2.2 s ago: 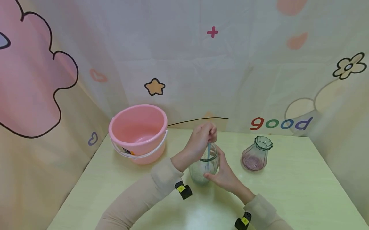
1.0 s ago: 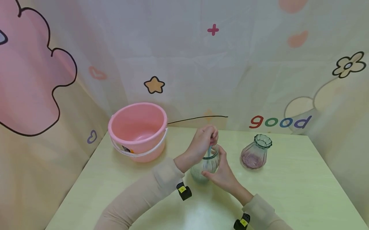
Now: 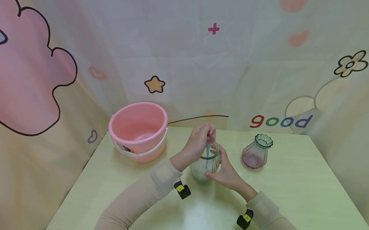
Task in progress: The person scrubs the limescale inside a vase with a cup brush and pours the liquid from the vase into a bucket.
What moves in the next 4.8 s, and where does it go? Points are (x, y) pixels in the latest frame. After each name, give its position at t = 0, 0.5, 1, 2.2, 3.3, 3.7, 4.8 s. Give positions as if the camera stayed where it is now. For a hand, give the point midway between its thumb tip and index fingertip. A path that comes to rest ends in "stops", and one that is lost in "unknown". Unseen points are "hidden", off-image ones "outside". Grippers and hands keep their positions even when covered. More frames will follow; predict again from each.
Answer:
cup brush with blue handle and white sponge: (208, 159) (209, 151) (209, 161) (208, 156) (207, 144) (206, 135) hidden
left hand: (210, 130) (209, 116) (216, 130) (208, 124) (205, 107) (200, 96) unknown

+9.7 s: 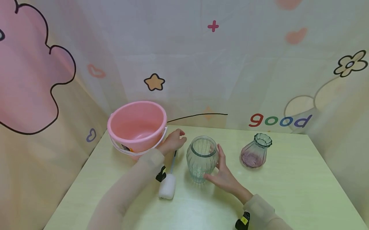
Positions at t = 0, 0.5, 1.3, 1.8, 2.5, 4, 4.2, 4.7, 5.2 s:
large clear ribbed glass vase: (202, 160) (202, 160) (202, 159) (202, 159) (201, 159) (188, 127) (185, 122) (177, 109) (172, 104)
left hand: (187, 134) (187, 130) (144, 111) (119, 110) (117, 117) (119, 120) stops
right hand: (210, 157) (206, 159) (202, 162) (202, 162) (201, 161) (195, 131) (194, 126) (188, 110) (179, 104)

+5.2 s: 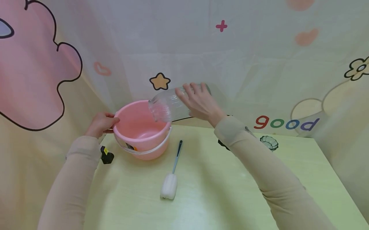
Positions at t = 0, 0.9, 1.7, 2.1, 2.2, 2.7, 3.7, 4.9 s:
large clear ribbed glass vase: (178, 103) (171, 101) (169, 102) (174, 101) (175, 102) (184, 95) (197, 109) (216, 131)
left hand: (124, 118) (124, 118) (124, 118) (124, 118) (124, 118) (124, 115) (191, 113) (209, 133)
right hand: (184, 104) (177, 97) (177, 98) (182, 102) (184, 103) (195, 103) (203, 116) (215, 136)

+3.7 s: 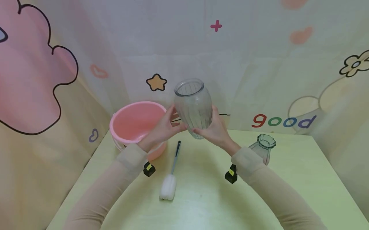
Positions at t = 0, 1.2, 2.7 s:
large clear ribbed glass vase: (194, 109) (213, 131) hidden
left hand: (187, 114) (206, 133) unknown
right hand: (199, 116) (213, 135) unknown

